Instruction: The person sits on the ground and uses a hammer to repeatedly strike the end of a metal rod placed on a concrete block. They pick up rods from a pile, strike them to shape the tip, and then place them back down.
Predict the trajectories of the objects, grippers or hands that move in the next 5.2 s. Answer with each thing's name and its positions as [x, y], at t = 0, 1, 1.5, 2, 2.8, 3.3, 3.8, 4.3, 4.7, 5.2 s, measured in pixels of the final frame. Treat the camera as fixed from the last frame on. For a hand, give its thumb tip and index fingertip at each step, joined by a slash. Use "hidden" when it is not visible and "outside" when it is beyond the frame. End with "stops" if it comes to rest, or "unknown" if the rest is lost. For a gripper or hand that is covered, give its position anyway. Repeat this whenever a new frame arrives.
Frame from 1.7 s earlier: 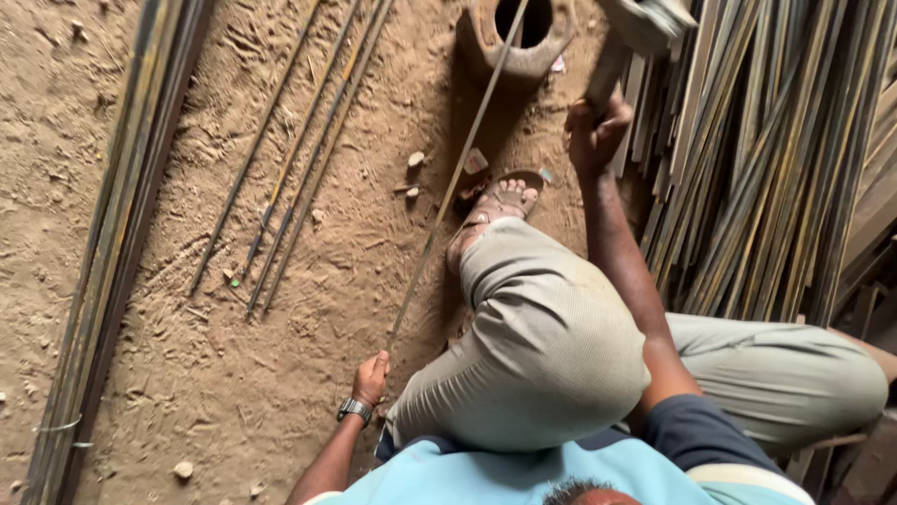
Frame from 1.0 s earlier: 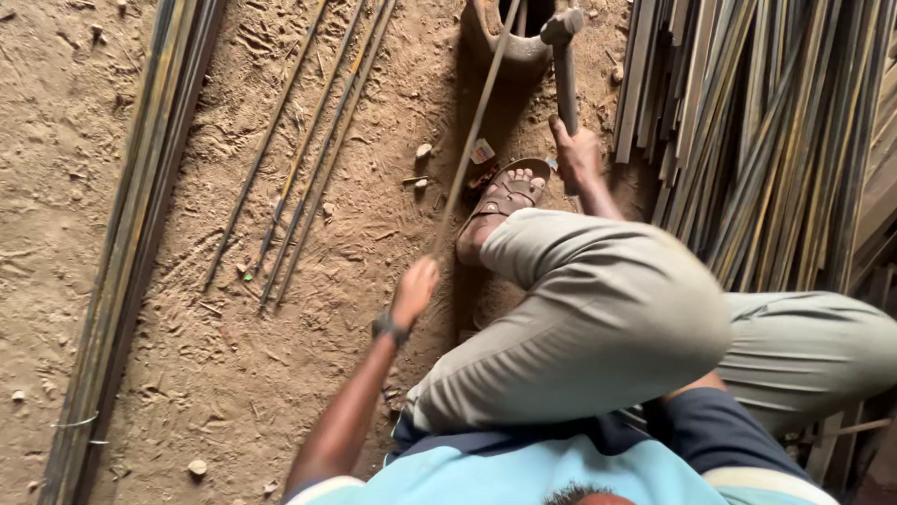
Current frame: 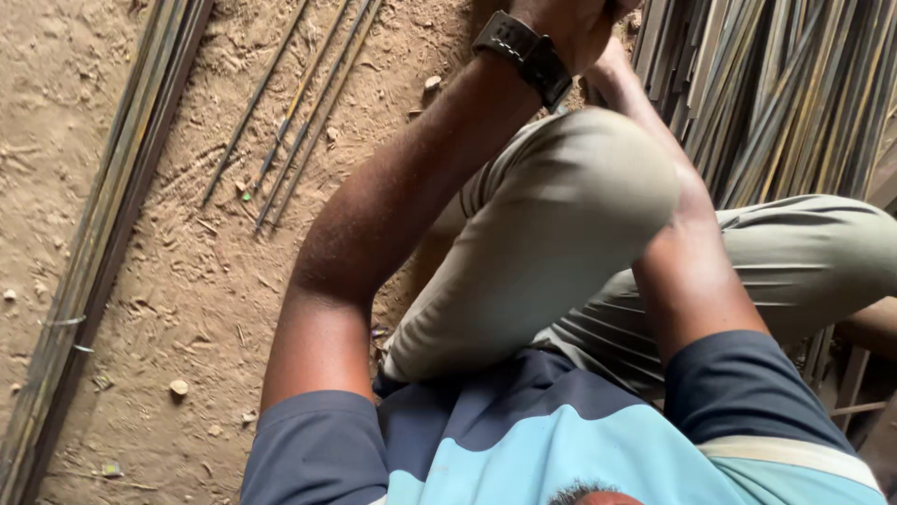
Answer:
hammer: hidden [597, 11] outside [583, 6] outside outside [582, 4] outside outside outside
thin square metal rod: hidden [481, 73] [480, 83] [487, 73] outside [626, 40] [499, 33] [501, 55] [496, 67] [481, 83]
left hand: outside [449, 158]/[455, 182] [433, 199]/[441, 219] [441, 202]/[446, 196] outside outside [462, 113]/[462, 110] [451, 168]/[449, 169] [429, 210]/[429, 211] [426, 218]/[435, 223]
right hand: [571, 34]/[583, 60] [583, 40]/[582, 54] [606, 7]/[600, 18] [580, 57]/[588, 88] [583, 38]/[580, 71] [580, 37]/[568, 66] [580, 48]/[583, 84] [599, 25]/[591, 31] [614, 7]/[608, 14] [590, 34]/[594, 61]

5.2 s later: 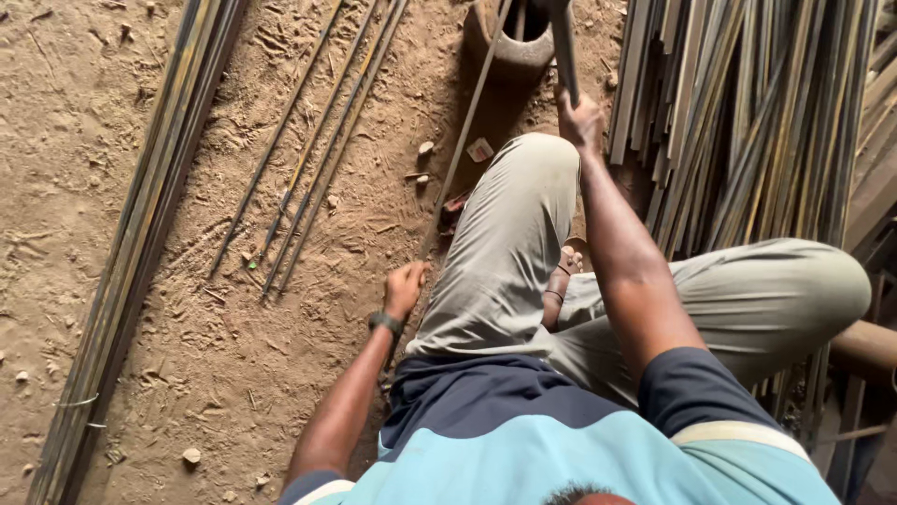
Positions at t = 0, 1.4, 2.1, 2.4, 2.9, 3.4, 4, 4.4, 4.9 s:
hammer: [563, 45] [553, 81] [620, 39] [565, 36] [570, 63] hidden hidden hidden [569, 73]
thin square metal rod: [464, 137] [462, 137] [457, 175] [458, 172] [457, 177] [569, 177] [585, 178] [583, 179] [457, 173]
left hand: [419, 264]/[428, 268] [443, 187]/[456, 198] [387, 349]/[386, 374] [391, 350]/[388, 376] [431, 231]/[443, 240] [543, 73]/[592, 67] [566, 60]/[614, 50] [574, 60]/[620, 28] [435, 222]/[447, 228]
right hand: [561, 91]/[567, 112] [546, 113]/[558, 138] [601, 71]/[593, 80] [562, 69]/[565, 95] [564, 102]/[574, 127] [555, 96]/[565, 118] [553, 98]/[559, 120] [555, 99]/[560, 123] [559, 110]/[570, 135]

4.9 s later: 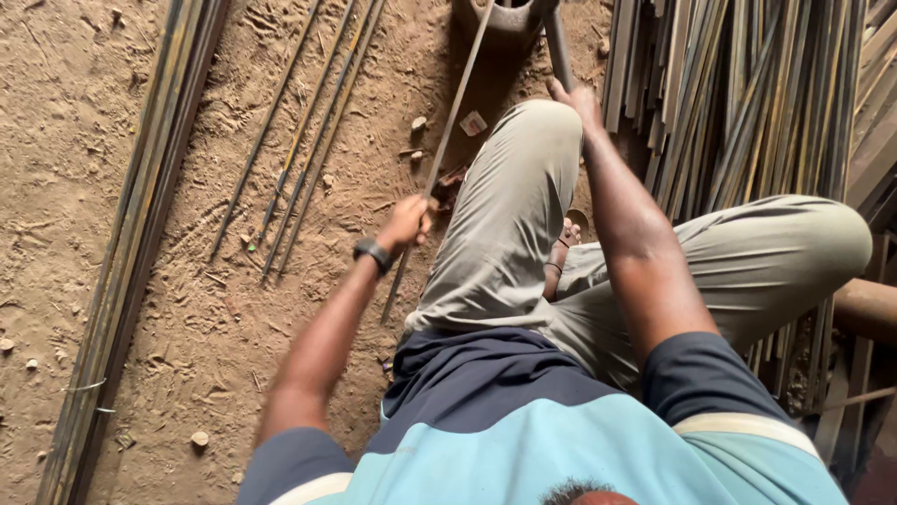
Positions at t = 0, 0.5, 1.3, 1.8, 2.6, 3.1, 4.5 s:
hammer: [556, 42] [584, 24] [576, 48] [564, 129] stops
thin square metal rod: [440, 151] [446, 166] [456, 166] [338, 115] [359, 143] stops
left hand: [425, 204]/[438, 209] [377, 347]/[379, 372] [391, 350]/[394, 368] [349, 218]/[344, 240] [381, 244]/[363, 225] [379, 246]/[370, 233] [642, 112]/[675, 109]
right hand: [549, 82]/[561, 108] [579, 65]/[579, 88] [551, 99]/[567, 113] [620, 134]/[635, 142] [746, 209]/[784, 209] [753, 219]/[771, 222] outside

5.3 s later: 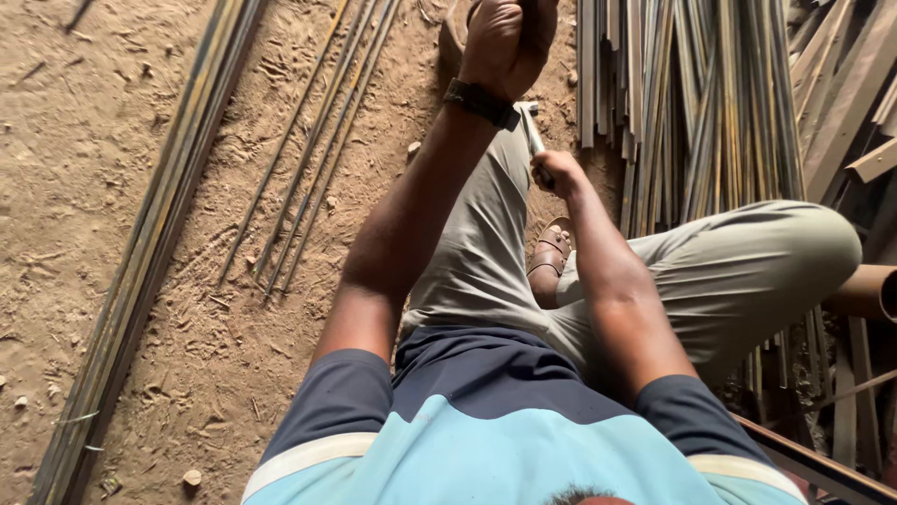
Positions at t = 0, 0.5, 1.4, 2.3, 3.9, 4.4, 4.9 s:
hammer: [533, 136] [529, 80] [489, 80] [502, 7] [503, 70] [493, 46] [476, 34]
thin square metal rod: hidden hidden [430, 85] [448, 51] hidden [450, 47] [455, 48]
left hand: outside outside/[507, 9] [424, 128]/[428, 146] [443, 76]/[449, 104] unknown
right hand: [534, 159]/[534, 162] [521, 103]/[533, 105] [495, 126]/[505, 128] [502, 52]/[500, 66] [496, 90]/[506, 111] [496, 89]/[507, 110] [486, 77]/[501, 92]

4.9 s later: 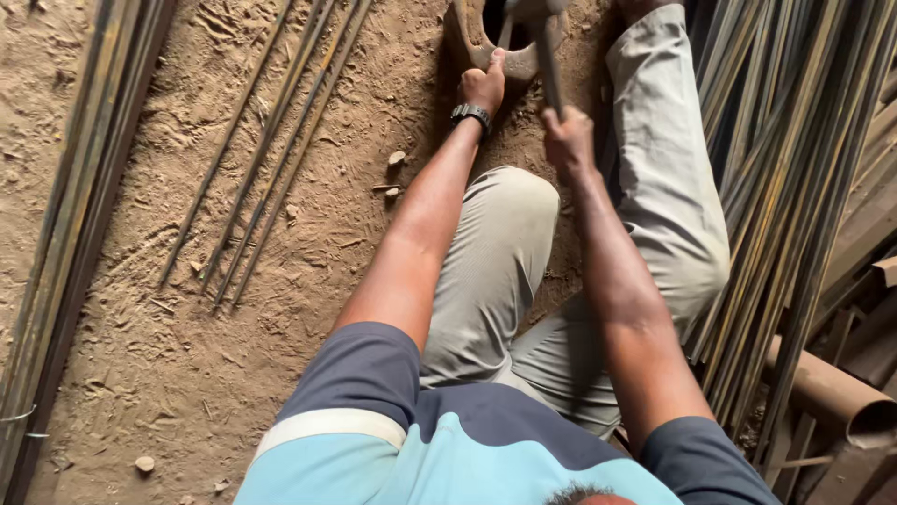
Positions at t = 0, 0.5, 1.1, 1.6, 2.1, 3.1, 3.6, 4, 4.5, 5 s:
hammer: [544, 56] [539, 69] [569, 119] hidden hidden [568, 45] [561, 42] [570, 73] hidden hidden
thin square metal rod: [505, 31] [496, 67] [566, 71] hidden hidden [478, 107] [469, 132] [483, 165] [642, 215] [620, 222]
left hand: [500, 46]/[489, 79] [483, 108]/[477, 137] [545, 33]/[562, 65] outside/[619, 19] unknown
right hand: [540, 102]/[553, 121] [537, 110]/[549, 124] [553, 127]/[564, 127] [543, 121]/[560, 124] [545, 127]/[556, 122] [560, 81]/[561, 97] [551, 85]/[559, 104] [565, 121]/[570, 144] [566, 124]/[576, 147] [547, 131]/[558, 154]

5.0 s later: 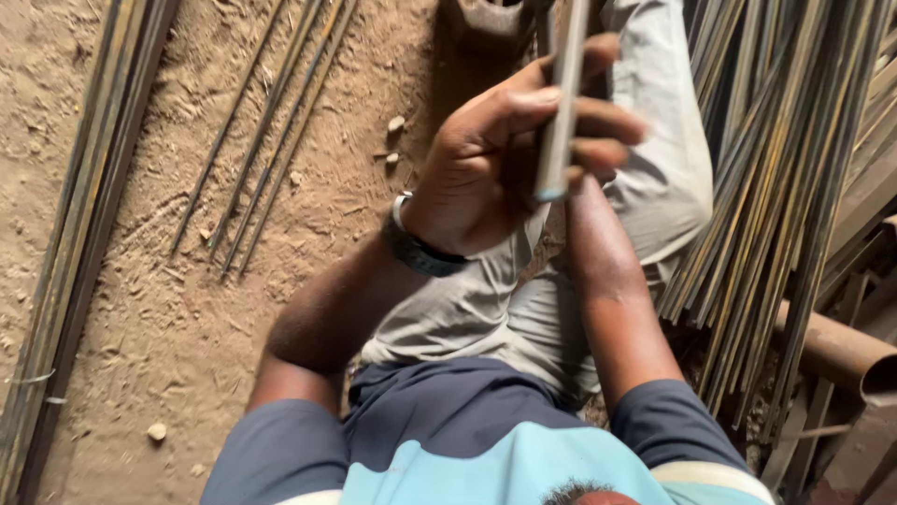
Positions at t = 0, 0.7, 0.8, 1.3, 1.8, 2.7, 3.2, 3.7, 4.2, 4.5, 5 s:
hammer: hidden [595, 19] [602, 15] [566, 30] [568, 28] [571, 24] outside [559, 46] [553, 43] [550, 41] [544, 37]
thin square metal rod: [565, 98] [461, 90] [468, 87] [464, 110] [573, 148] [456, 100] [462, 110] [449, 151] [569, 219] [568, 228] [456, 163]
left hand: [517, 100]/[582, 66] [424, 202]/[426, 212] [425, 207]/[427, 215] [431, 195]/[444, 214] [564, 76]/[600, 100] [422, 178]/[418, 210] [393, 281]/[397, 307] [424, 212]/[435, 221] [542, 3]/[595, 19] outside/[611, 6] [455, 117]/[481, 134]
right hand: [534, 90]/[548, 115] [568, 57]/[574, 69] [566, 50]/[574, 59] [558, 75]/[561, 97] [552, 103]/[559, 108] [555, 75]/[564, 102] [553, 48]/[561, 69] [550, 93]/[565, 111] [542, 80]/[545, 87] [531, 81]/[538, 92] [532, 93]/[543, 107]

